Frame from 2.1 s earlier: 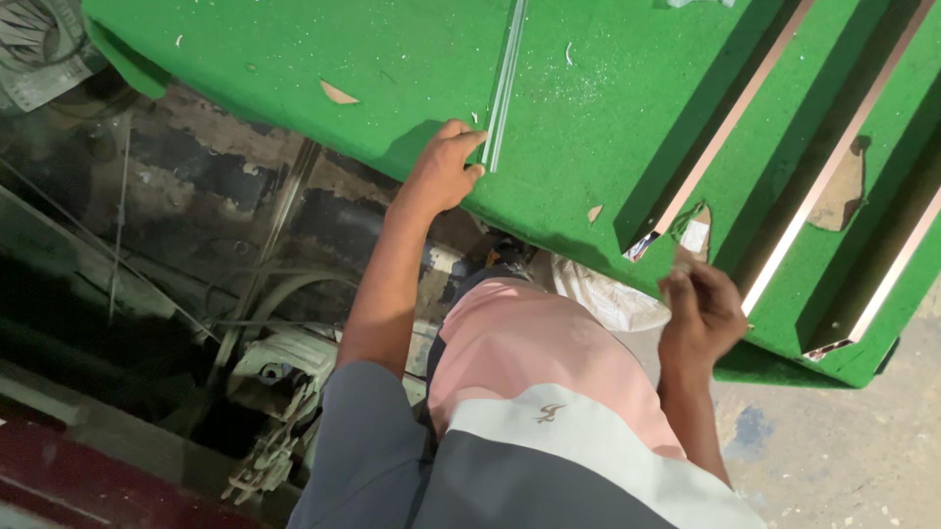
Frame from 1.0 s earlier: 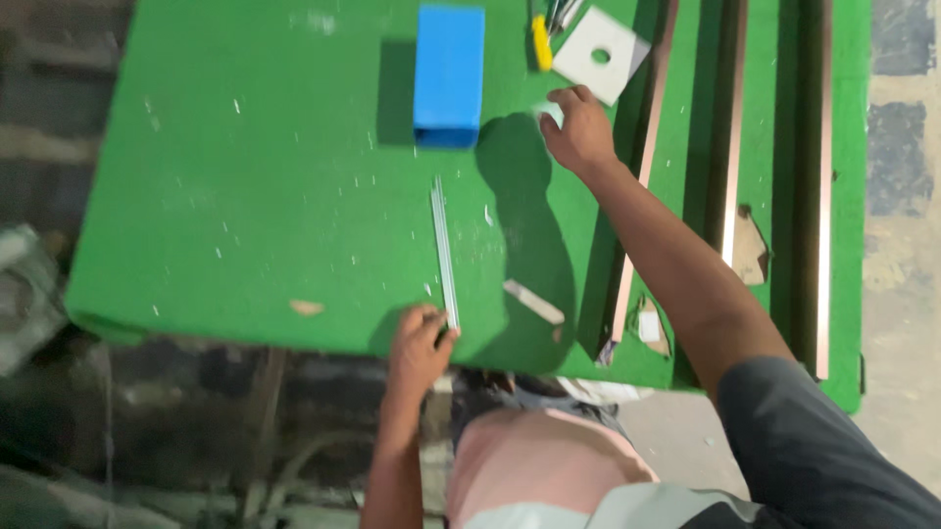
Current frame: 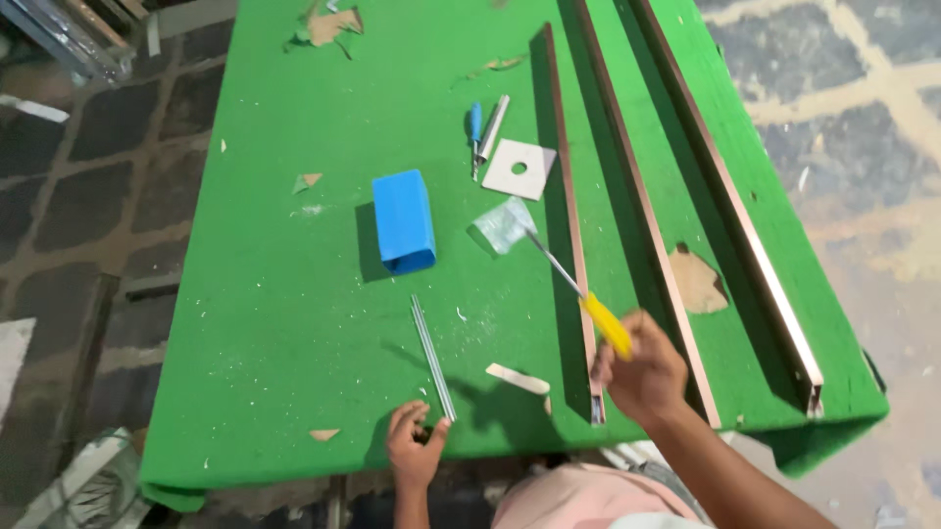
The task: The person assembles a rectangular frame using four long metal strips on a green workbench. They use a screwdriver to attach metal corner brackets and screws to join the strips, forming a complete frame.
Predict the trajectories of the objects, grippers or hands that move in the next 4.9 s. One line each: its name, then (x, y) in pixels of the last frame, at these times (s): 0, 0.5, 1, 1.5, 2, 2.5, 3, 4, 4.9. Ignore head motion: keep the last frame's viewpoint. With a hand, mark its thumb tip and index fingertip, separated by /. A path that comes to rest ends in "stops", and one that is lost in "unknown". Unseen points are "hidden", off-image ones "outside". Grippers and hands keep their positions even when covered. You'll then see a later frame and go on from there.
yellow-handled screwdriver: (584, 298) (774, 464) (764, 441) (724, 386) (712, 399) (706, 409) (698, 386) (793, 453) (496, 368)
long copper-colored metal strip: (625, 154) (625, 154) (675, 345) (670, 324) (661, 247) (658, 215) (647, 228) (658, 328) (644, 174)
long copper-colored metal strip: (713, 162) (713, 162) (713, 162) (713, 162) (713, 162) (713, 162) (713, 162) (713, 162) (777, 186)
left hand: (443, 421)/(426, 408) (576, 397)/(565, 381) (695, 404)/(655, 343) (700, 400)/(643, 345) (693, 408)/(647, 362) (693, 408)/(649, 359) (688, 399)/(645, 356) (686, 375)/(644, 337) (517, 377)/(498, 367)
right hand: (641, 338)/(624, 332) (814, 511)/(791, 495) (790, 484)/(778, 444) (750, 416)/(735, 396) (729, 434)/(715, 403) (705, 457)/(708, 405) (701, 424)/(703, 394) (813, 493)/(809, 457) (780, 372)/(804, 360)

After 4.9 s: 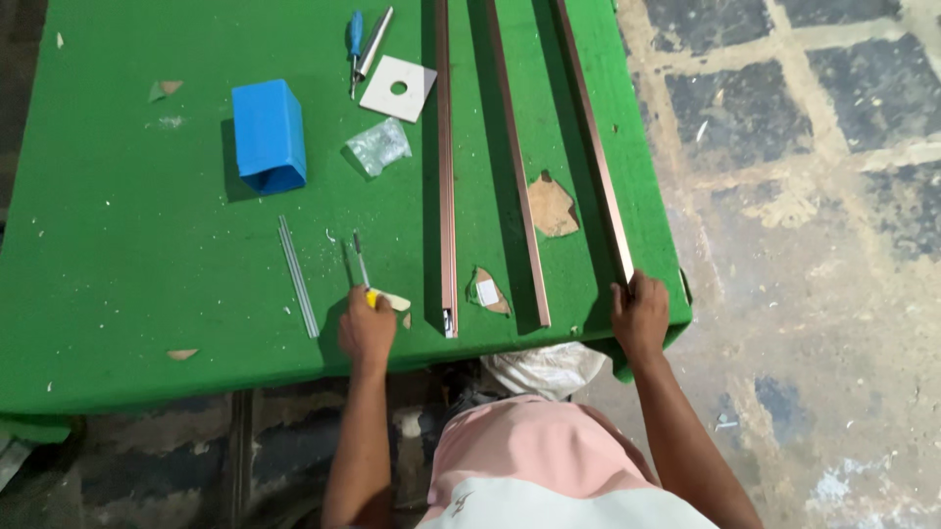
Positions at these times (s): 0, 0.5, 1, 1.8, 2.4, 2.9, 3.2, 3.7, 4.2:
long copper-colored metal strip: (507, 103) (507, 103) (507, 103) (507, 103) (507, 103) (507, 103) (506, 72) (495, 71) (503, 72)
long copper-colored metal strip: (585, 103) (585, 88) (542, 189) (542, 189) (591, 103) (624, 94) (622, 81) (612, 87) (614, 93)
left hand: (386, 295)/(369, 286) (379, 291)/(364, 284) (376, 298)/(364, 291) (365, 307)/(356, 298) (418, 313)/(413, 305) (567, 309)/(555, 285) (552, 287)/(521, 251) (527, 273)/(510, 243) (548, 291)/(529, 239)
right hand: (611, 286)/(631, 276) (644, 277)/(658, 277) (549, 312)/(570, 297) (598, 306)/(612, 300) (632, 288)/(656, 283) (637, 332)/(663, 320) (631, 304)/(656, 289) (629, 288)/(647, 290) (628, 287)/(648, 287)

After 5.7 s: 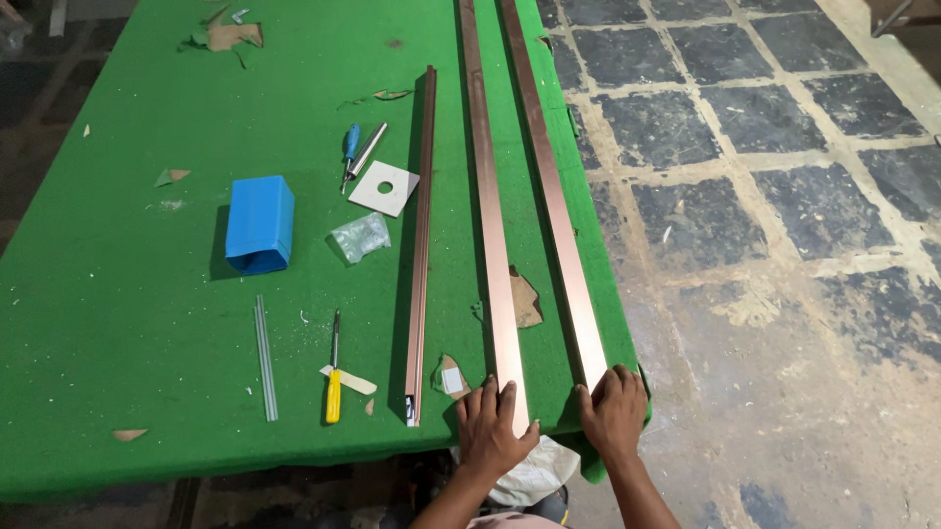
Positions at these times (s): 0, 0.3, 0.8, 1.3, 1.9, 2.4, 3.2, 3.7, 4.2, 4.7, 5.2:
long copper-colored metal strip: (487, 176) (485, 178) (484, 177) (485, 179) (477, 193) (483, 200) (475, 184) stops
long copper-colored metal strip: (548, 176) (546, 177) (547, 176) (548, 179) (552, 202) (556, 209) (552, 232) (537, 232) (354, 215) (131, 219) (36, 242)
left hand: (532, 425)/(509, 381) (532, 425)/(509, 380) (533, 425)/(510, 380) (537, 416)/(494, 358) (517, 396)/(485, 344) (518, 396)/(488, 348) (599, 355)/(575, 340) (581, 335)/(545, 315) (397, 331)/(365, 303) (222, 361)/(193, 338) (132, 402)/(116, 384)
right hand: (582, 389)/(608, 372) (581, 387)/(606, 375) (581, 385)/(606, 374) (580, 384)/(605, 375) (577, 381)/(601, 375) (586, 384)/(608, 381) (575, 413)/(599, 371) (546, 402)/(579, 354) (553, 401)/(554, 375) (504, 404)/(517, 392) (490, 404)/(502, 395)

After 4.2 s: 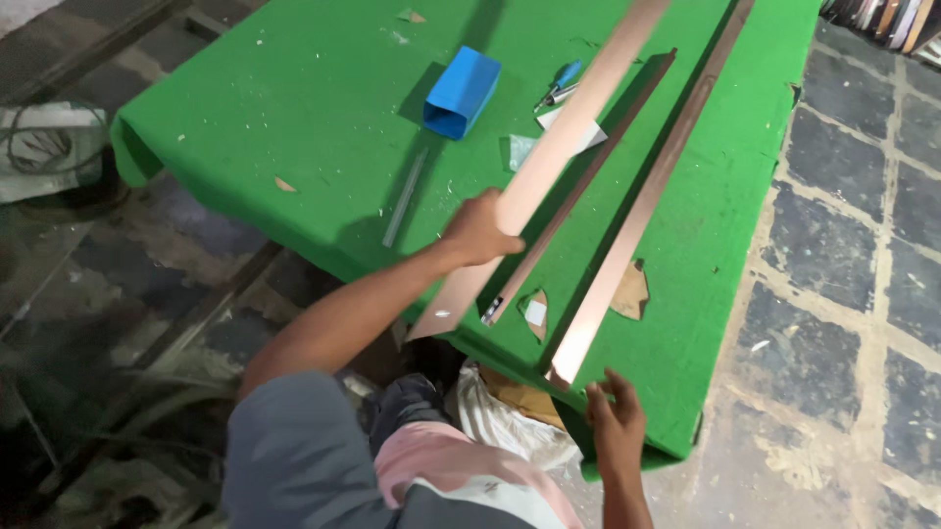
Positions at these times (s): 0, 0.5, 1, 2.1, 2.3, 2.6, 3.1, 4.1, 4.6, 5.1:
long copper-colored metal strip: (669, 154) (669, 154) (669, 154) (669, 154) (669, 154) (641, 183) (636, 195) (639, 376) (469, 224) (510, 219)
long copper-colored metal strip: (576, 118) outside outside outside outside outside outside stops
left hand: (517, 243)/(503, 206) (365, 178)/(355, 148) (285, 166)/(281, 146) (323, 156)/(317, 134) (333, 153)/(322, 121) (328, 137)/(317, 108) (571, 344)/(574, 325) (400, 284)/(457, 267) (493, 262)/(524, 257) (506, 208)/(539, 198)
right hand: (594, 391)/(606, 373) (545, 367)/(559, 366) (534, 358)/(546, 360) (543, 372)/(556, 377) (554, 370)/(573, 380) (564, 370)/(577, 386) (538, 401)/(558, 383) (740, 445)/(813, 455) (606, 477)/(643, 500) outside

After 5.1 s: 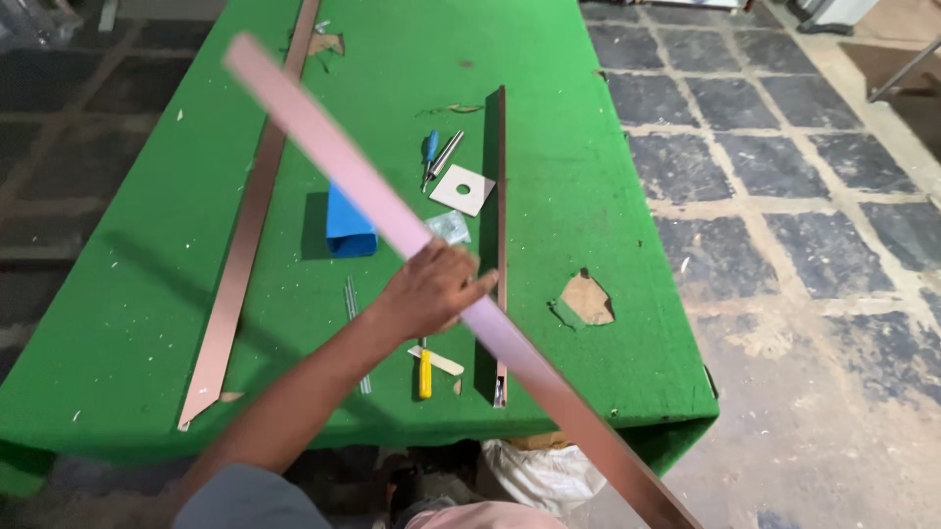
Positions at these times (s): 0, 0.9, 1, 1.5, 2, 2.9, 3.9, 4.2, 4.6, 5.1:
shorter copper-colored metal strip: (501, 235) (501, 235) (501, 235) (501, 235) (501, 235) (544, 232) (391, 424) (462, 419) (488, 406) (466, 413)
long copper-colored metal strip: (470, 301) (606, 225) (624, 249) (619, 224) (598, 170) (612, 326) stops
left hand: (469, 299)/(494, 277) (517, 436)/(509, 390) (515, 430)/(502, 382) (519, 426)/(506, 382) (516, 422)/(503, 378) (521, 407)/(509, 377) (432, 407)/(432, 408) (477, 424)/(481, 422) (512, 420)/(516, 418) (467, 418)/(473, 422)
right hand: (709, 501)/(743, 503) (667, 457)/(703, 440) (674, 505)/(717, 475) (679, 473)/(711, 450) (626, 304)/(656, 287) (577, 369)/(565, 357) (643, 461)/(650, 420) (673, 431)/(682, 411) (696, 441)/(694, 403) (648, 441)/(672, 420)

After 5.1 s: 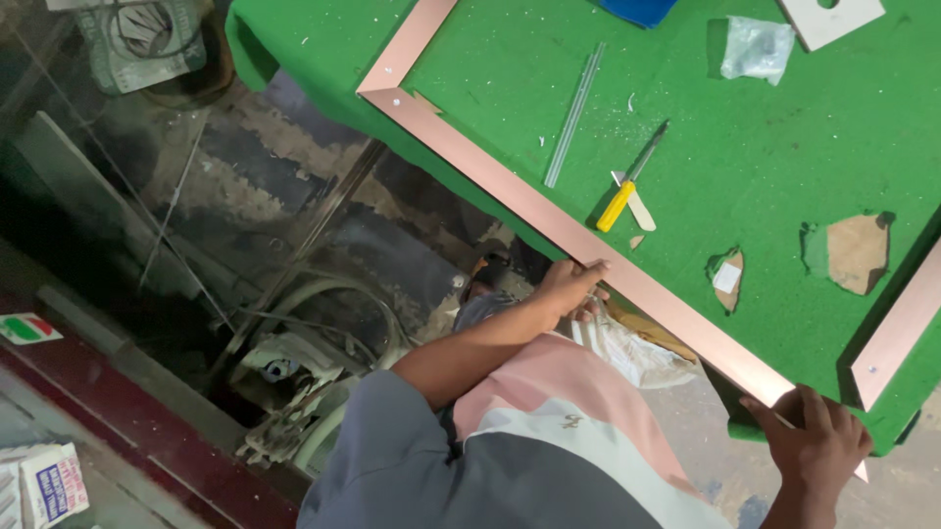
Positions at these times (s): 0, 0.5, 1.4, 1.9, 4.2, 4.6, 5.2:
shorter copper-colored metal strip: (603, 260) (593, 225) (603, 120) (676, 245) stops
long copper-colored metal strip: (904, 323) (904, 323) (904, 323) outside (908, 328) stops
left hand: (608, 268)/(607, 274) (600, 241)/(599, 244) (514, 232)/(515, 229) (521, 238)/(520, 235) (499, 353)/(485, 349) (464, 337)/(453, 329) (417, 87)/(389, 58)
right hand: (753, 406)/(799, 411) (747, 404)/(797, 405) (695, 320)/(732, 325) (853, 333)/(851, 360) unknown

